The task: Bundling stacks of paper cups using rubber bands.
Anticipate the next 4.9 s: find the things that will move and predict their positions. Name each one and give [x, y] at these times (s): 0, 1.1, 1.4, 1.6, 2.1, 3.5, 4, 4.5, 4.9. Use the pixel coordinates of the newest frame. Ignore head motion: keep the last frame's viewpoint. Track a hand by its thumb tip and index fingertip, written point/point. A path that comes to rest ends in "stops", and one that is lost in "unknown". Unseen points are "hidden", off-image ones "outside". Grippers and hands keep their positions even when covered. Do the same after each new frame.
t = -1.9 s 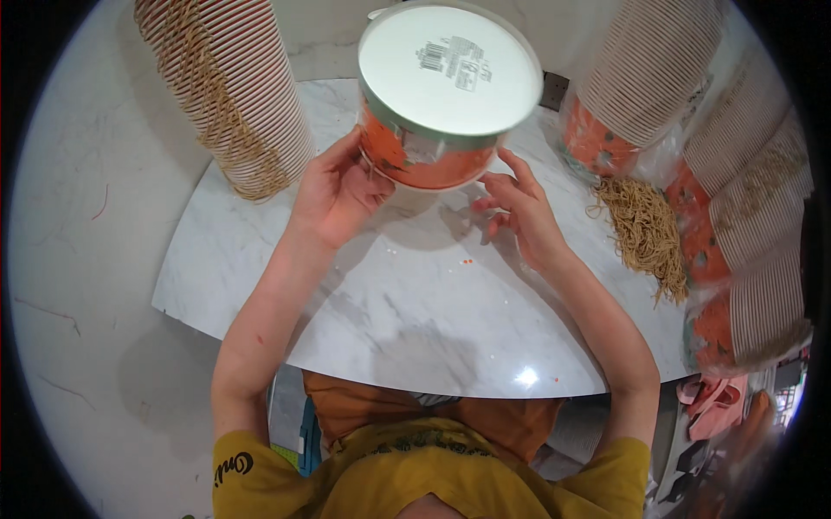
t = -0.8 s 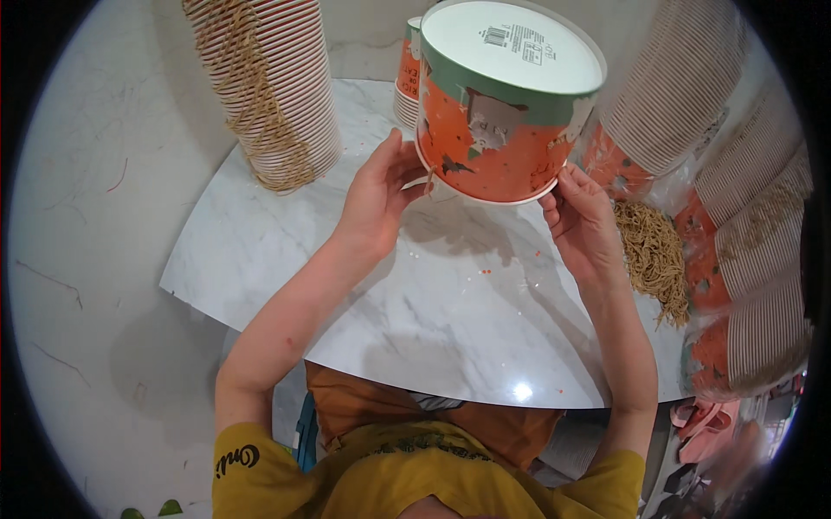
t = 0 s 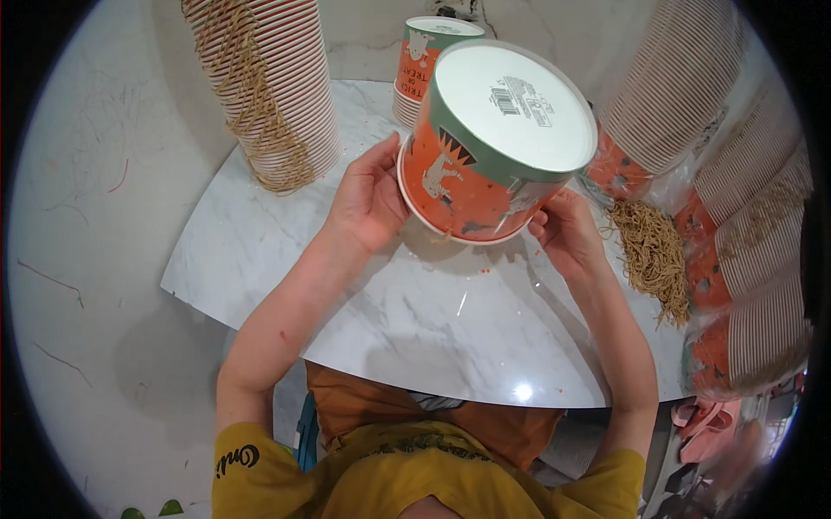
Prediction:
orange paper bucket with twine handle: [493, 145] outside outside hidden hidden hidden hidden hidden hidden
left hand: [392, 143]/[417, 144] [212, 0]/[218, 0] unknown
right hand: [541, 182]/[530, 189] [425, 1]/outside outside unknown

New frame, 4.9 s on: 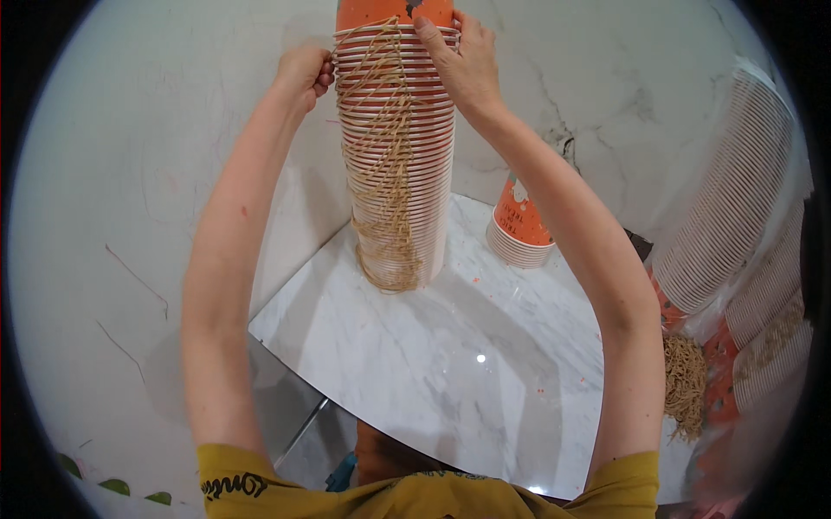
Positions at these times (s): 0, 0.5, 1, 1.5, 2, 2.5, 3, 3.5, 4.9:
orange paper bucket with twine handle: [393, 10] [365, 22] hidden hidden hidden hidden hidden hidden hidden
orange and green Halloween paper bucket: [522, 213] [522, 213] [522, 213] [537, 202] [547, 203] [567, 218] stops
short stack of orange paper buckets: [519, 248] [519, 248] [519, 248] [519, 248] [519, 248] [562, 259] stops
left hand: [331, 55]/[331, 57] [333, 113]/[337, 116] [440, 281]/[438, 262] [508, 237]/[490, 222] [512, 210]/[502, 199] [542, 240]/[524, 215] [543, 242]/[528, 217] [548, 249]/[530, 214] [535, 256]/[523, 208]
right hand: [414, 28]/[453, 15] [427, 118]/[457, 81] [491, 251]/[492, 235] [579, 221]/[583, 215] [569, 227]/[564, 218] [592, 246]/[586, 242] [593, 249]/[588, 241] [592, 243]/[595, 231] [578, 263]/[591, 228]

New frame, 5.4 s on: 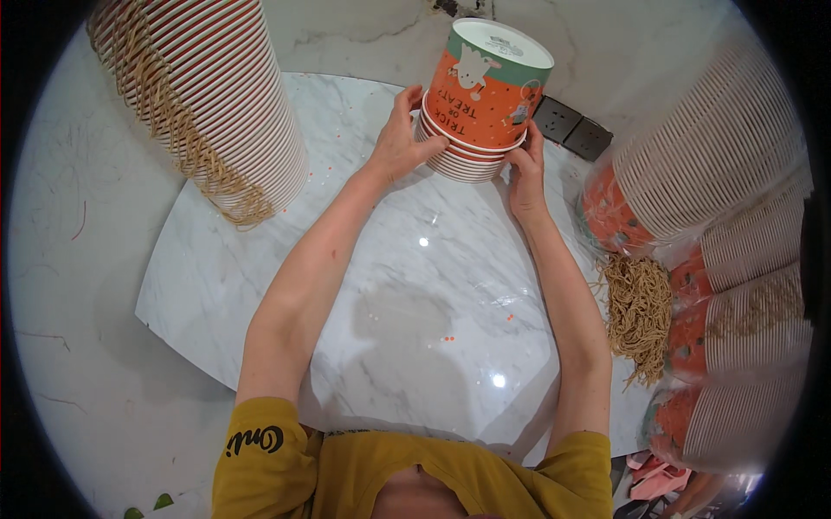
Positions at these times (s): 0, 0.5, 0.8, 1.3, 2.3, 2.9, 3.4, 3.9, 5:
orange and green Halloween paper bucket: [487, 86] [485, 78] [486, 71] [481, 69] [478, 65] [482, 63] [477, 48] [484, 52] [463, 64]
left hand: [445, 144]/[416, 86] [446, 134]/[417, 96] [450, 130]/[422, 87] [454, 135]/[425, 84] [451, 127]/[412, 84] [457, 125]/[417, 65] [468, 108]/[412, 53] [441, 83]/[415, 45] [365, 17]/[416, 25]
right hand: [508, 149]/[523, 116] [509, 148]/[516, 128] [506, 147]/[513, 128] [504, 146]/[511, 127] [496, 137]/[527, 104] [501, 124]/[532, 94] [500, 120]/[539, 79] [512, 125]/[536, 82] [517, 121]/[546, 88]

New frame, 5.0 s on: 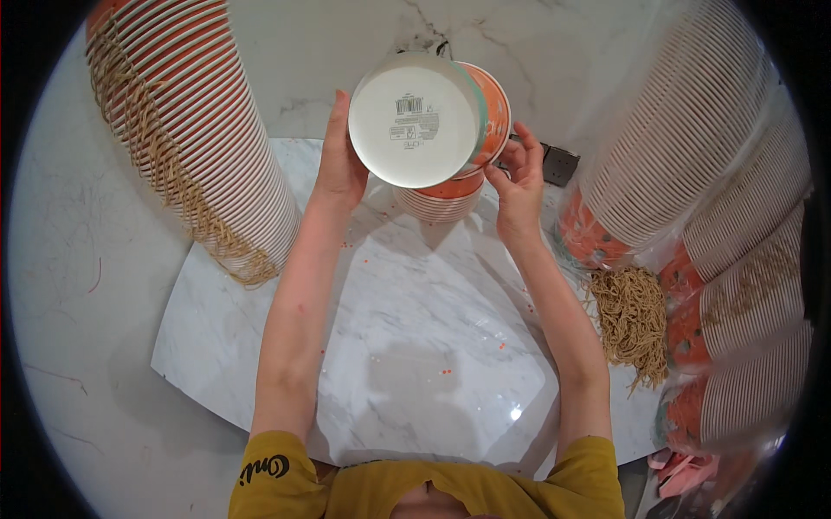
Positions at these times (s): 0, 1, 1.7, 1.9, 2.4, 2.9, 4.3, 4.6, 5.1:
orange and green Halloween paper bucket: [428, 121] [466, 181] [412, 196] [409, 190] [391, 189] [428, 223] [482, 239] [467, 234] [451, 229]
left hand: [338, 91]/[383, 89] [396, 130]/[407, 126] [359, 144]/[369, 143] [350, 150]/[356, 152] [377, 163]/[385, 160] [386, 157]/[397, 159] [483, 248]/[489, 244] [477, 244]/[471, 240] [465, 243]/[457, 240]
right hand: [485, 164]/[507, 128] [494, 173]/[489, 158] [505, 169]/[481, 164] [481, 186]/[464, 165] [465, 189]/[449, 171] [491, 203]/[476, 183] [560, 248]/[553, 224] [617, 268]/[614, 262] [585, 299]/[583, 294]

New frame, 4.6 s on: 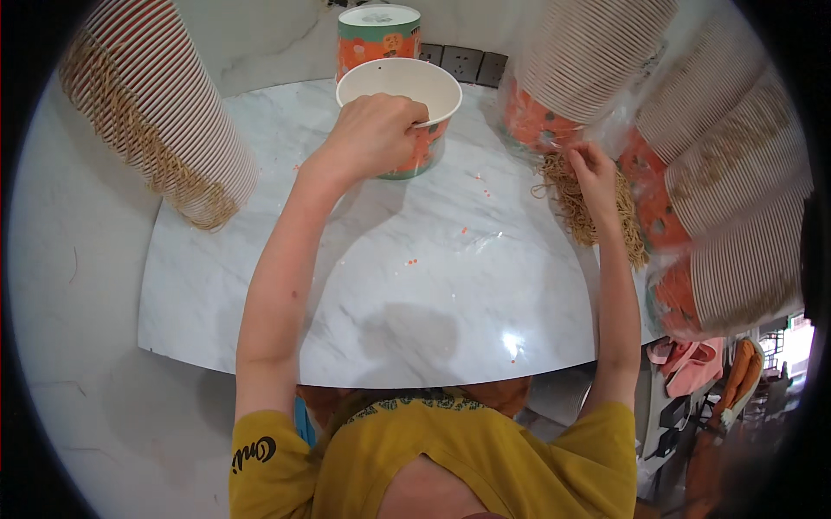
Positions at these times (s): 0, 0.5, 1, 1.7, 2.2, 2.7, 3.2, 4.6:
orange and green Halloween paper bucket: [400, 114] [387, 112] [387, 100] stops
piece of tan twine: hidden hidden [535, 183] [499, 198] [507, 193] [499, 183] [487, 165] [497, 208]
left hand: [417, 133]/[412, 131] [405, 132]/[398, 133] [436, 130]/[433, 120] [488, 194]/[488, 195] [499, 211]/[509, 198] [490, 176]/[496, 180] [478, 121]/[483, 129] [475, 171]/[470, 173]
right hand: [570, 152]/[566, 148] [545, 188]/[542, 183] [540, 181]/[542, 176] [509, 197]/[509, 191] [512, 205]/[507, 191] [507, 198]/[502, 181] [541, 184]/[540, 174] [509, 192]/[500, 182]

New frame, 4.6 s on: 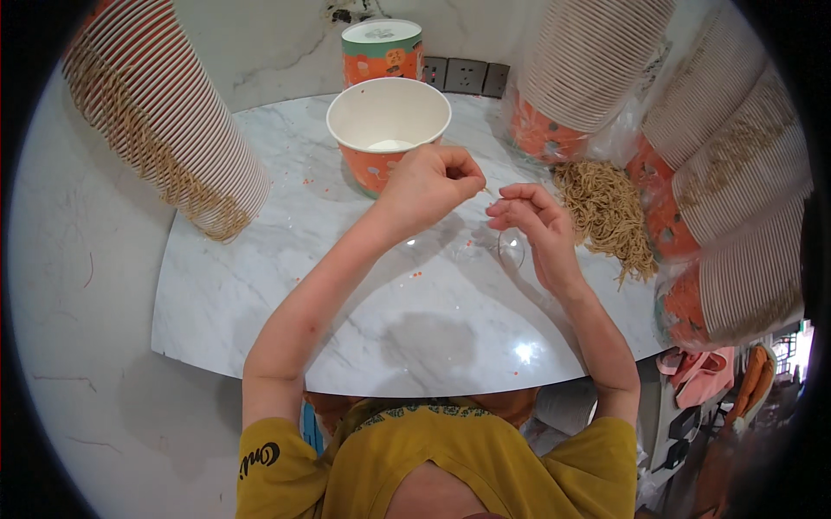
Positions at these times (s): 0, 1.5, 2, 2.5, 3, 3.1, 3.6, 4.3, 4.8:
piece of tan twine: [500, 221] [450, 157] [451, 157] [478, 202] [453, 161] [451, 162] [447, 161] [456, 220] [465, 233]
left hand: [477, 183]/[473, 186] [444, 158]/[437, 170] [436, 159]/[429, 159] [440, 145]/[438, 153] [449, 152]/[448, 172] [450, 158]/[447, 174] [436, 164]/[429, 163] [400, 150]/[401, 135] [418, 156]/[427, 145]
right hand: [511, 204]/[504, 194] [459, 161]/[460, 154] [457, 160]/[459, 152] [463, 156]/[465, 154] [462, 160]/[460, 152] [463, 161]/[461, 154] [455, 163]/[458, 158] [447, 156]/[448, 164] [448, 152]/[445, 157]

